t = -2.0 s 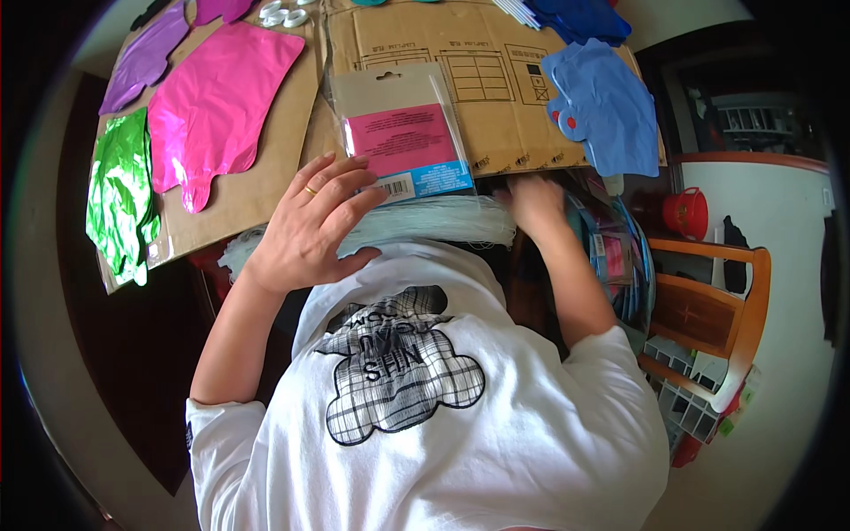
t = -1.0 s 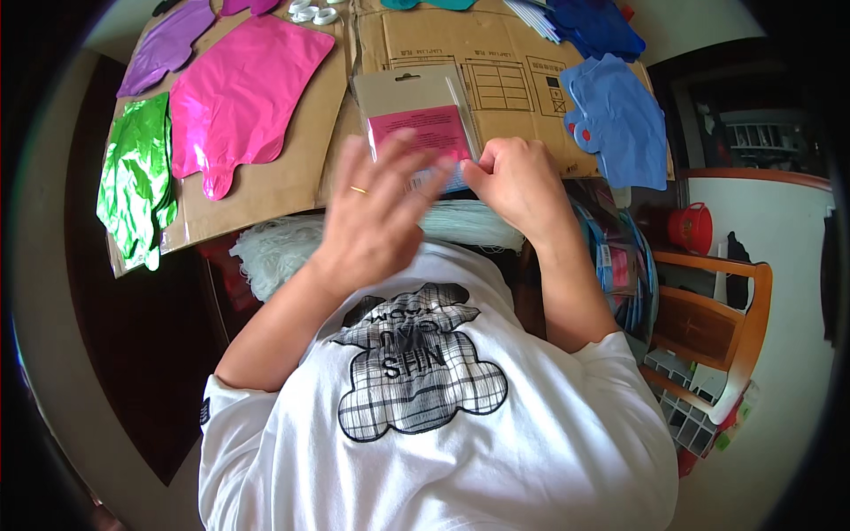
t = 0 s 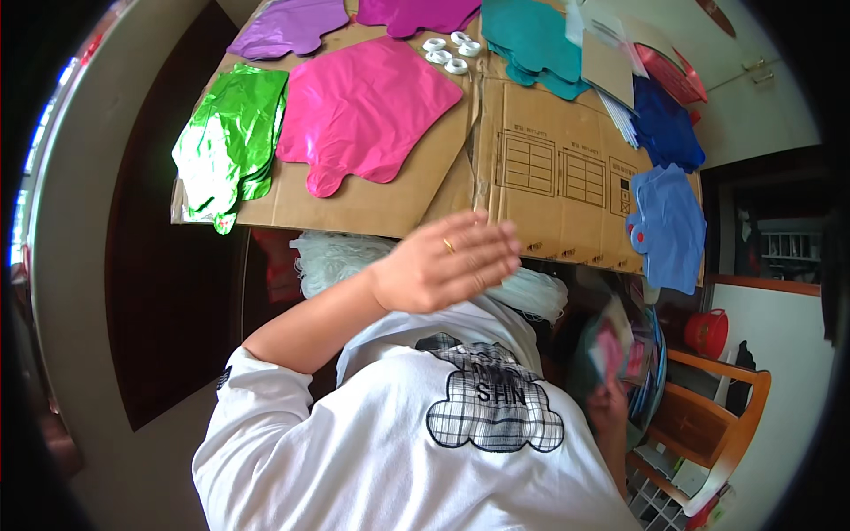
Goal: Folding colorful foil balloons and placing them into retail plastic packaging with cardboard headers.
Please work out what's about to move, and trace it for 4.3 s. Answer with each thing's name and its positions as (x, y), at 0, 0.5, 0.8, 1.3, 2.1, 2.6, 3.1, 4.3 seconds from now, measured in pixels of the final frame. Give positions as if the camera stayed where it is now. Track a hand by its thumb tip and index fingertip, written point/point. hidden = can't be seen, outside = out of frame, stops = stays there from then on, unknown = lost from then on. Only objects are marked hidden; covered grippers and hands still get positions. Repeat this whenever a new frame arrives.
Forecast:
retail balloon packet with cardboard header: (614, 345) (632, 348) (632, 344) (635, 347) (633, 353) hidden hidden hidden
pink foil balloon: (361, 109) (361, 109) (367, 104) (370, 104) (372, 104) (358, 107) (423, 0) (512, 168)
left hand: (486, 271)/(509, 256) (367, 139)/(349, 123) (367, 142)/(355, 128) (364, 130)/(357, 128) (356, 116)/(351, 117) (372, 102)/(359, 103) (357, 156)/(307, 107) (255, 133)/(242, 130)
right hand: (613, 377)/(609, 381) (630, 368)/(626, 370) (642, 346)/(636, 352) (645, 353)/(640, 355) (669, 357)/(669, 369) (386, 106)/(383, 92) outside (500, 113)/(503, 105)

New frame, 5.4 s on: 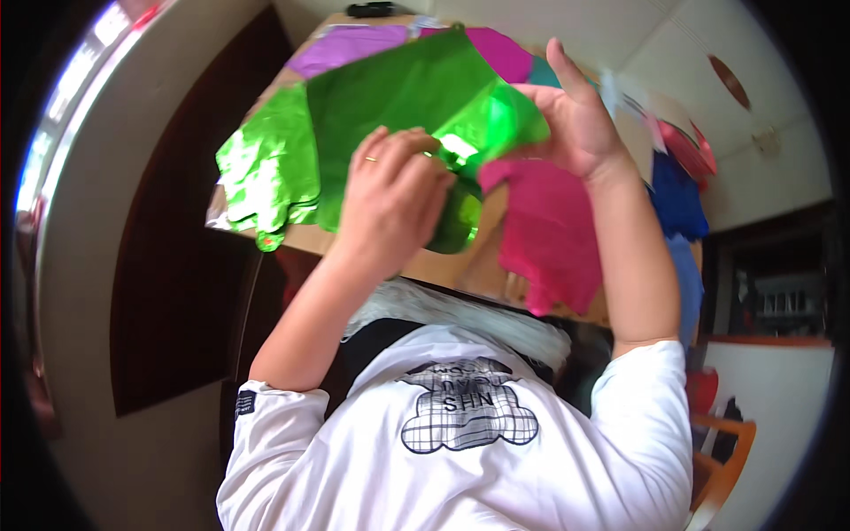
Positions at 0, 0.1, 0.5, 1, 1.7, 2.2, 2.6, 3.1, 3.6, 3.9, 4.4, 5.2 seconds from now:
green foil balloon: (412, 113) (483, 156) (558, 221) (508, 233) stops
light purple foil balloon: (345, 46) (345, 46) (345, 46) (345, 46) (352, 58) (348, 60) (440, 4) (555, 60) (580, 196) (572, 217) (567, 224) (550, 225)
magenta foil balloon: (502, 53) (502, 53) (502, 53) (502, 53) (502, 53) (502, 53) (502, 53) (502, 53) (502, 53) (502, 53) (502, 53) (477, 59)
left hand: (437, 177)/(441, 169) (514, 215)/(516, 203) (418, 147)/(416, 140) (377, 53)/(358, 55) (314, 91)/(310, 84) (323, 79)/(315, 71) (321, 84)/(312, 78) (494, 61)/(512, 85) (555, 167)/(556, 172) (528, 191)/(509, 201) (469, 134)/(440, 133) (414, 64)/(406, 65)
right hand: (539, 50)/(479, 95) (562, 131)/(552, 147) (605, 215)/(610, 215) (617, 198)/(630, 179) (334, 78)/(351, 72) (343, 69)/(349, 69) outside (574, 106)/(576, 110) (631, 195)/(627, 185) (619, 223)/(621, 208) (621, 235)/(638, 213) (450, 67)/(460, 69)

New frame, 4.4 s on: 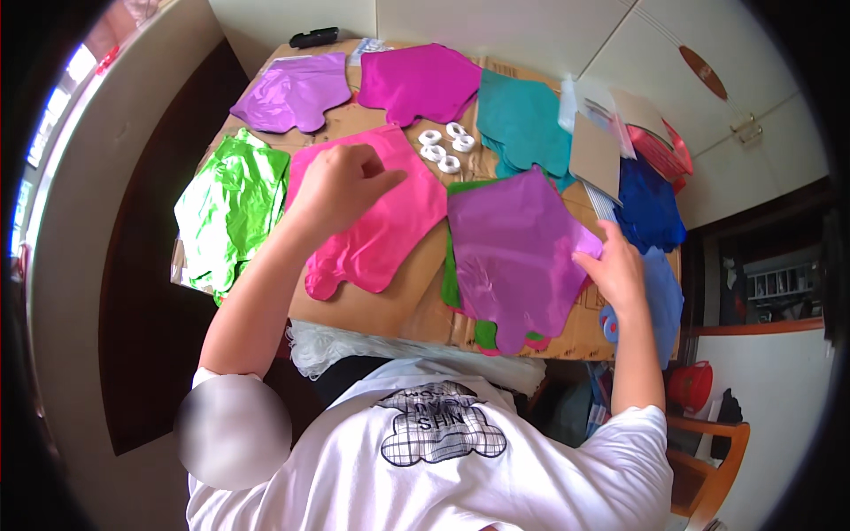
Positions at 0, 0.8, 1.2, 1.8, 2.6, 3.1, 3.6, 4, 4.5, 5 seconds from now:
light purple foil balloon: (518, 255) (499, 259) (499, 259) (499, 259) hidden hidden hidden hidden hidden hidden
magenta foil balloon: (418, 82) (422, 80) (412, 81) (559, 72) (542, 264) (511, 247) (516, 257) (519, 258) (510, 260) (510, 260)
left hand: (398, 176)/(371, 177) (348, 99)/(342, 100) (371, 97)/(374, 87) (441, 68)/(434, 61) (499, 252)/(496, 251) (457, 251)/(438, 229) (477, 264)/(479, 243) (475, 260)/(475, 242) (461, 138)/(459, 128) (496, 136)/(490, 120)
right hand: (583, 256)/(601, 228) (395, 90)/(406, 91) (431, 52)/(422, 54) (559, 27)/(551, 32) (612, 238)/(606, 232) (577, 223)/(576, 223) (581, 231)/(593, 220) (502, 116)/(519, 120) (493, 121)/(506, 123) (554, 94)/(550, 96)

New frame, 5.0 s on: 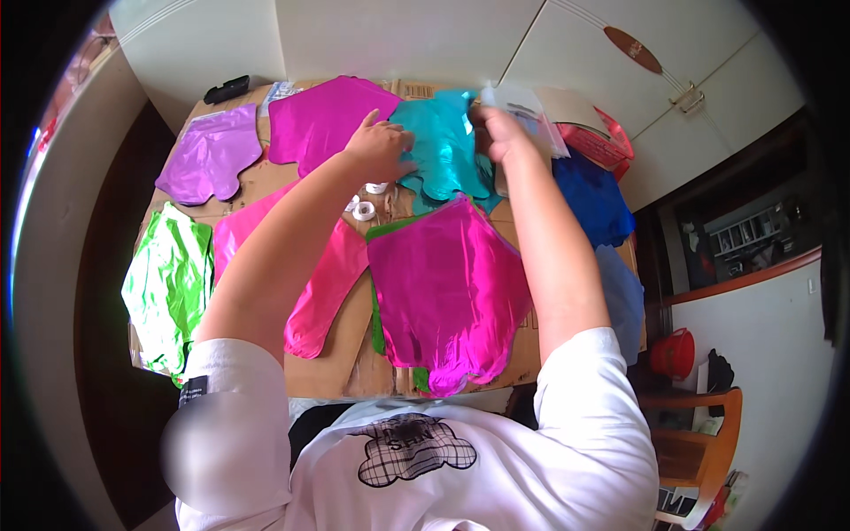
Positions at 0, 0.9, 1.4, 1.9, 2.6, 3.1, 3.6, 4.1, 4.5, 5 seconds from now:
teal foil balloon: (441, 146) (505, 137) (461, 301) (474, 292) (430, 312) (426, 316) (429, 313) (425, 310) (449, 310) (448, 280)
teal foil balloon: hidden hidden hidden (508, 334) (529, 121) (430, 139) stops
left hand: (410, 165)/(402, 149) (439, 145)/(434, 143) (434, 274)/(437, 260) (498, 265)/(481, 230) (373, 305)/(385, 297) (382, 304)/(401, 303) (381, 300)/(404, 300) (378, 297)/(407, 299) (394, 285)/(427, 288) (383, 307)/(396, 285)
right hand: (467, 107)/(463, 110) (525, 170)/(517, 166) (549, 251)/(530, 226) (496, 297)/(508, 262) (568, 77)/(559, 67) (417, 122)/(430, 117) (424, 141)/(421, 118) (433, 128)/(445, 115) (500, 235)/(502, 248) (510, 253)/(507, 234)

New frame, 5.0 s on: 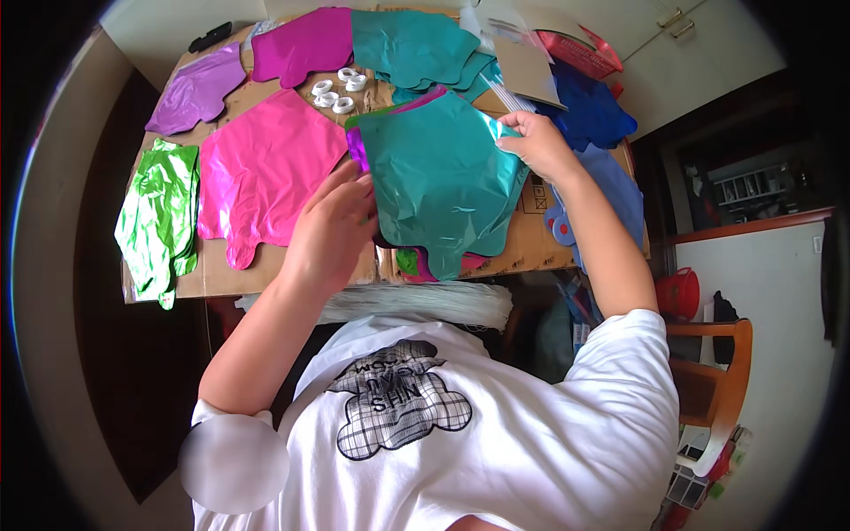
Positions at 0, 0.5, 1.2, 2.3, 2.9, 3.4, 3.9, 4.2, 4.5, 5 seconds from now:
teal foil balloon: (438, 179) (432, 169) (430, 200) (430, 200) (430, 200) hidden hidden hidden hidden hidden
dark blue foil balloon: (591, 109) (591, 109) (579, 109) (640, 96) (505, 90) (433, 176) (444, 177) (429, 153) stops
left hand: (359, 173)/(375, 161) (412, 227)/(416, 209) (440, 179)/(440, 165) (566, 84)/(563, 80) (440, 82)/(443, 96) (383, 188)/(362, 171) (411, 205)/(406, 186) (478, 179)/(469, 167) (549, 187)/(549, 178) (567, 192)/(566, 182)
right hand: (498, 143)/(494, 127) (484, 142)/(484, 125) (580, 110)/(594, 116) (667, 73)/(669, 77) (609, 80)/(591, 75) (501, 160)/(514, 161) (580, 181)/(598, 191) (571, 180)/(589, 192) (582, 183)/(584, 190) (633, 196)/(628, 190)

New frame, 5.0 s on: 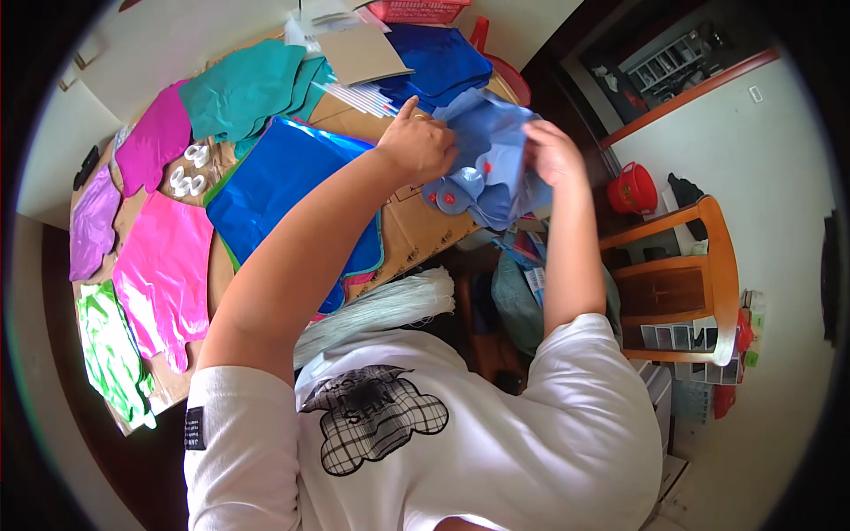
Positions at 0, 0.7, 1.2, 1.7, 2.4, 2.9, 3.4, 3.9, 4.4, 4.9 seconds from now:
pale blue foil balloon: (491, 153) (606, 145) (232, 267) (265, 228) (293, 215) (287, 242) (286, 289) (294, 292) (297, 296) (305, 288)
left hand: (447, 155)/(443, 144) (479, 117)/(466, 112) (221, 233)/(237, 213) (244, 251)/(251, 262) (313, 321)/(290, 299) (334, 366)/(335, 342) (352, 332)/(379, 325) (355, 340)/(377, 321) (354, 364)/(395, 326) (364, 323)/(376, 324)
right hand: (527, 125)/(520, 120) (613, 109)/(599, 97) (379, 128)/(365, 124) (349, 134)/(366, 133) (337, 140)/(347, 94) (322, 162)/(310, 124) (336, 185)/(321, 153) (343, 183)/(336, 161) (350, 183)/(348, 161) (355, 179)/(354, 162)

